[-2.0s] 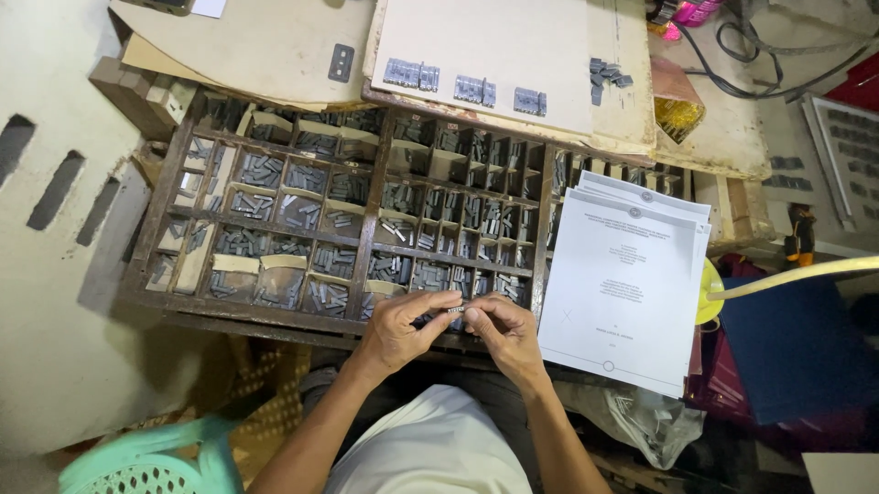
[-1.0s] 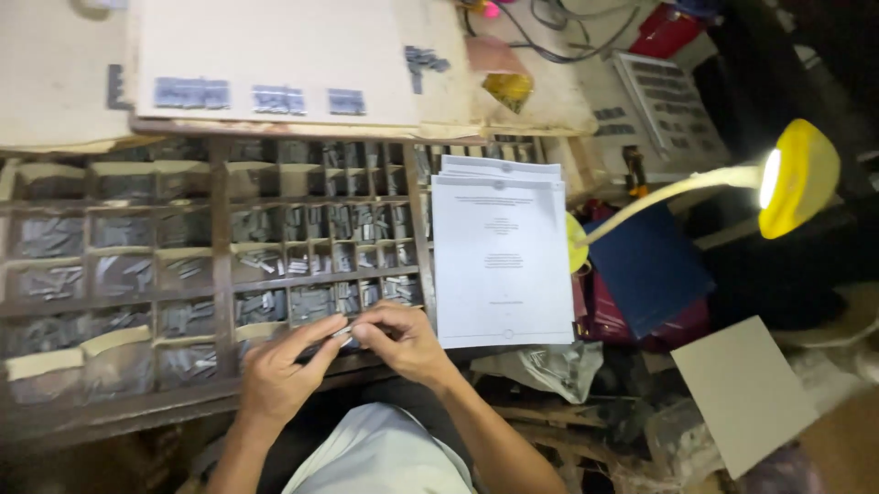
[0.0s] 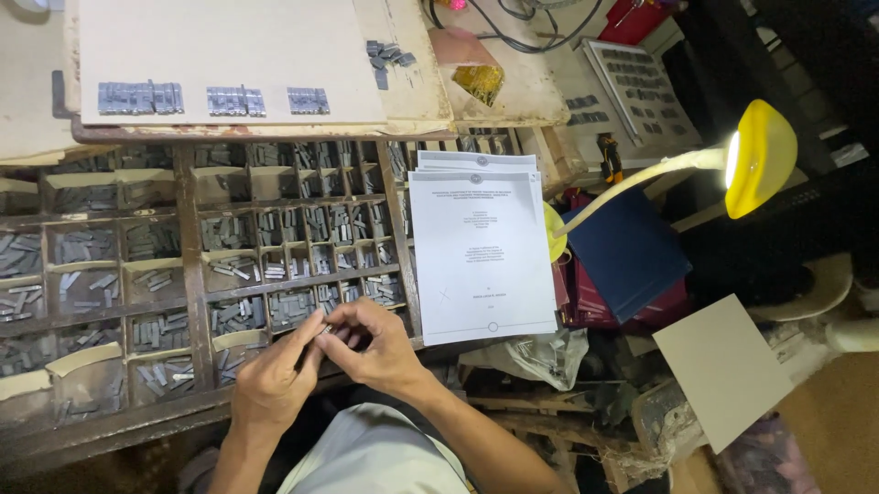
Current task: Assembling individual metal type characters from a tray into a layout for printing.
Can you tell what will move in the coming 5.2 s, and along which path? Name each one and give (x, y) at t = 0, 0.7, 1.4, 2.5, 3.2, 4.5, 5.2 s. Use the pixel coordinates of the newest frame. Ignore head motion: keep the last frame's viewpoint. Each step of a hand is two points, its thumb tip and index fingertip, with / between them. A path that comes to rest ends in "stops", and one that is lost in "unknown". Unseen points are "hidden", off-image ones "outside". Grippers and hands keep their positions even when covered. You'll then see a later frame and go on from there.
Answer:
row of metal type: (325, 331) hidden hidden (230, 49) stops
left hand: (320, 341)/(319, 315) (294, 360)/(303, 324) (237, 350)/(194, 309) (234, 350)/(218, 317) (234, 353)/(213, 322) (323, 308)/(318, 298) (346, 322)/(320, 309)
right hand: (321, 338)/(325, 327) (312, 353)/(334, 352) (257, 52)/(257, 31) (407, 59)/(406, 69) (216, 31)/(212, 48) (313, 320)/(316, 269) (300, 323)/(311, 270)

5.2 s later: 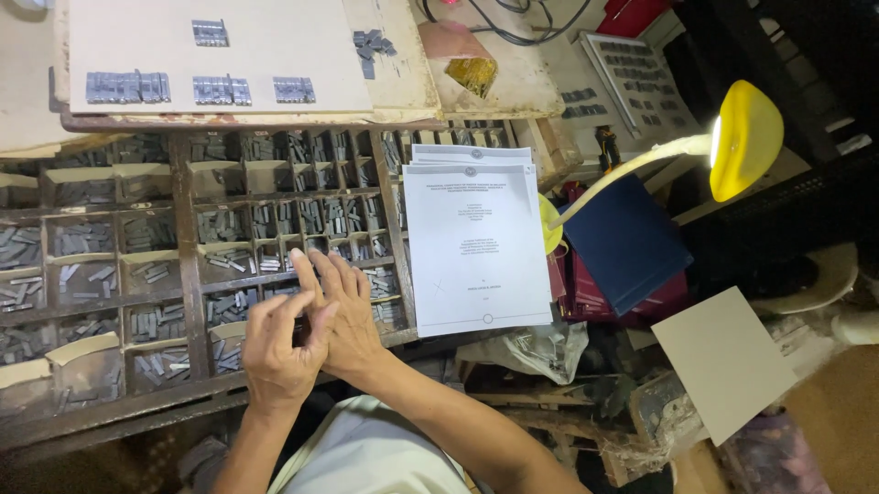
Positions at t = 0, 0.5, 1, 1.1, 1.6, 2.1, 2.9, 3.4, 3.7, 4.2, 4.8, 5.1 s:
small bunch of metal type pieces: hidden hidden hidden hidden hidden hidden (256, 370) (245, 384) (239, 379) (170, 406) (188, 404) (209, 404)
left hand: (334, 308)/(308, 295) outside/(437, 485) outside/(411, 488) outside/(368, 461) (288, 458)/(297, 411) (280, 455)/(286, 409) (251, 389)/(229, 372) (250, 399)/(208, 383) (239, 399)/(225, 366) (179, 418)/(154, 393) (190, 419)/(183, 403) (214, 418)/(202, 402)
right hand: (289, 309)/(298, 256) (317, 297)/(300, 256) (344, 275)/(339, 245) (331, 269)/(322, 249) (307, 259)/(306, 267) (287, 262)/(294, 264) (277, 364)/(269, 366) (276, 385)/(260, 381) (285, 328)/(282, 321) (291, 256)/(289, 269) (289, 340)/(282, 331) (286, 358)/(276, 351)

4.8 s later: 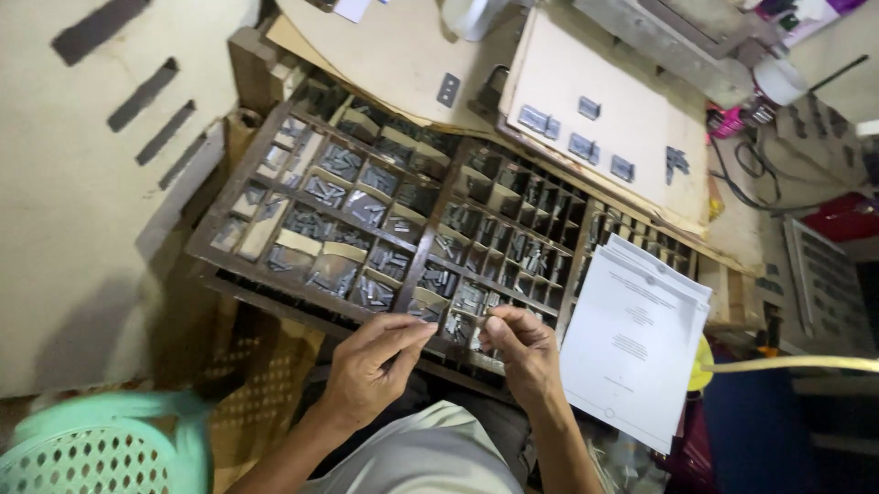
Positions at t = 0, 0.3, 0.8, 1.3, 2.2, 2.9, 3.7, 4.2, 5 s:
small bunch of metal type pieces: (434, 329) (445, 338) (411, 315) (390, 305) (347, 283) (455, 338) (460, 344) (469, 360) (464, 367)
left hand: (425, 341)/(436, 327) (439, 350)/(446, 334) (406, 332)/(404, 293) (328, 294)/(337, 276) (348, 294)/(346, 279) (444, 349)/(449, 325) (451, 356)/(464, 331) (457, 364)/(475, 344) (448, 368)/(465, 345)
right hand: (492, 325)/(486, 315) (491, 338)/(484, 328) (424, 316)/(409, 303) (337, 114)/(342, 90) (412, 247)/(409, 241) (471, 341)/(461, 342) (473, 356)/(456, 346) (477, 362)/(472, 361) (477, 370)/(476, 367)

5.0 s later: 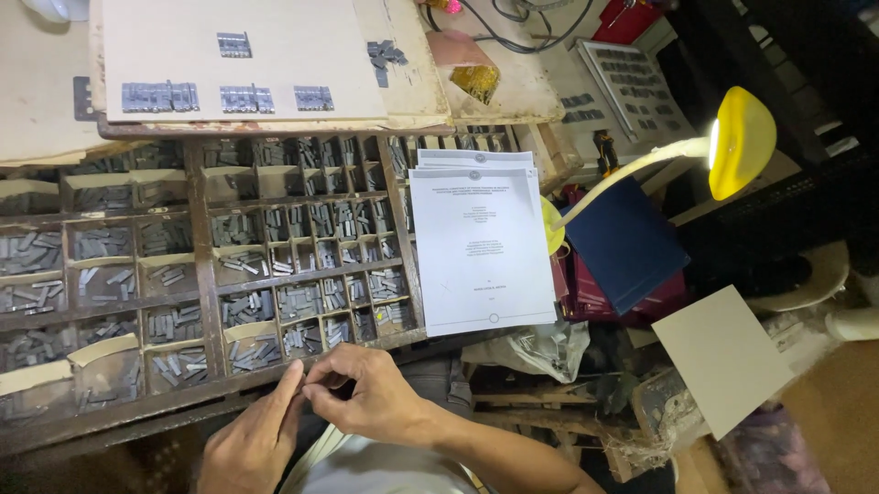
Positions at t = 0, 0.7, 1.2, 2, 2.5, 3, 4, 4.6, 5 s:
small bunch of metal type pieces: (302, 390) (305, 388) (313, 375) (327, 350) (373, 199) (250, 40) hidden hidden (202, 62)
left hand: (300, 393)/(295, 366) (302, 393)/(295, 365) (301, 396)/(300, 369) (218, 344)/(198, 317) (203, 345)/(188, 317) (208, 343)/(198, 313) (215, 343)/(206, 315) (210, 342)/(204, 314) (218, 353)/(205, 324)
right hand: (307, 390)/(307, 386) (312, 391)/(309, 389) (312, 390)/(308, 386) (329, 354)/(332, 355) (377, 199)/(375, 198) (265, 42)/(258, 55) (170, 48)/(200, 38) (156, 52)/(189, 75) (238, 57)/(243, 44)

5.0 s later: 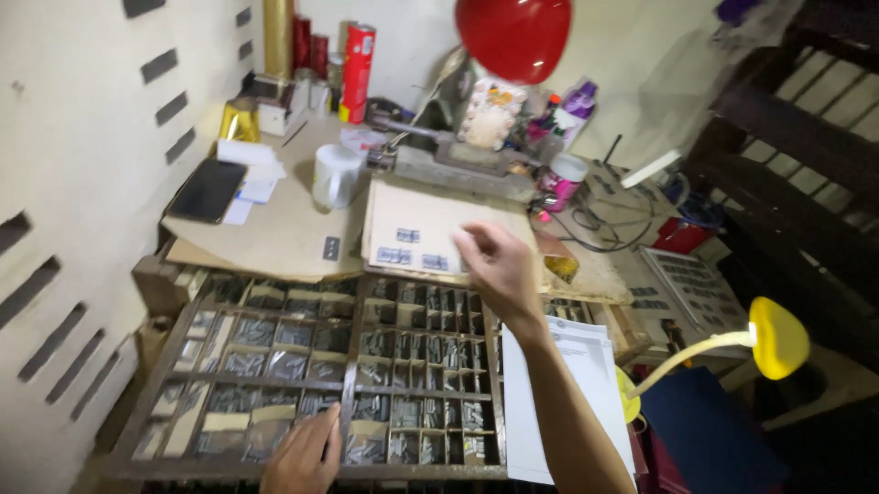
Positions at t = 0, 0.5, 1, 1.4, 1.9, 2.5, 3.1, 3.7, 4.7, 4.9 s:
stack of printed pages: (574, 401) (574, 401) (558, 398) (562, 399) (559, 399) (557, 398) (454, 436) (441, 427) (432, 432) (428, 445)
left hand: (342, 435)/(342, 406) (332, 421)/(340, 407) (332, 415)/(338, 408) (336, 420)/(339, 410) (332, 427)/(334, 413) (348, 436)/(347, 419) (399, 458)/(394, 434) (398, 458)/(401, 429) (392, 465)/(384, 437) (378, 457)/(350, 425)
right hand: (457, 238)/(456, 232) (484, 440)/(481, 450) (607, 421)/(603, 417) (629, 444)/(635, 454) unknown

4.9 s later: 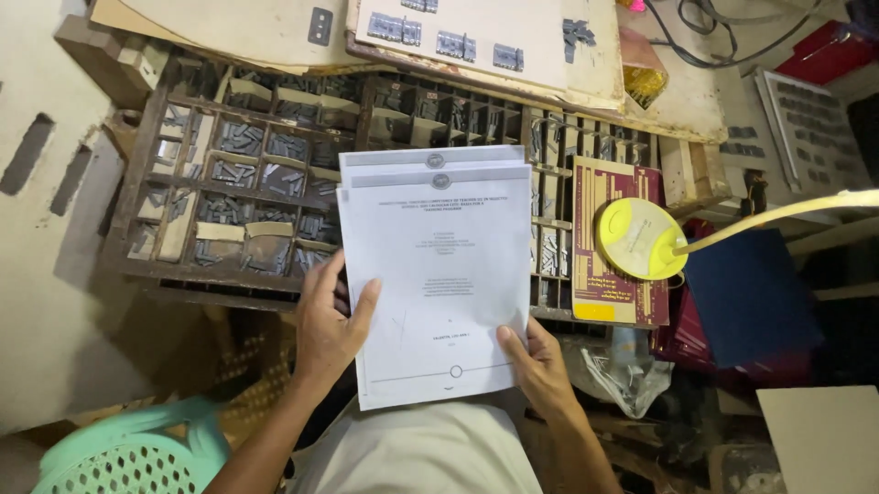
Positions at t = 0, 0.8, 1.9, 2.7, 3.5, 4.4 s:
stack of printed pages: (437, 277) (471, 249) (578, 236) stops
left hand: (375, 285)/(349, 250) (379, 258)/(379, 227) (313, 243)/(314, 231) stops
right hand: (503, 332)/(489, 315) (494, 280)/(497, 274) (511, 327)/(517, 344) (508, 343)/(495, 360) (496, 347)/(486, 337) (495, 344)/(487, 339)

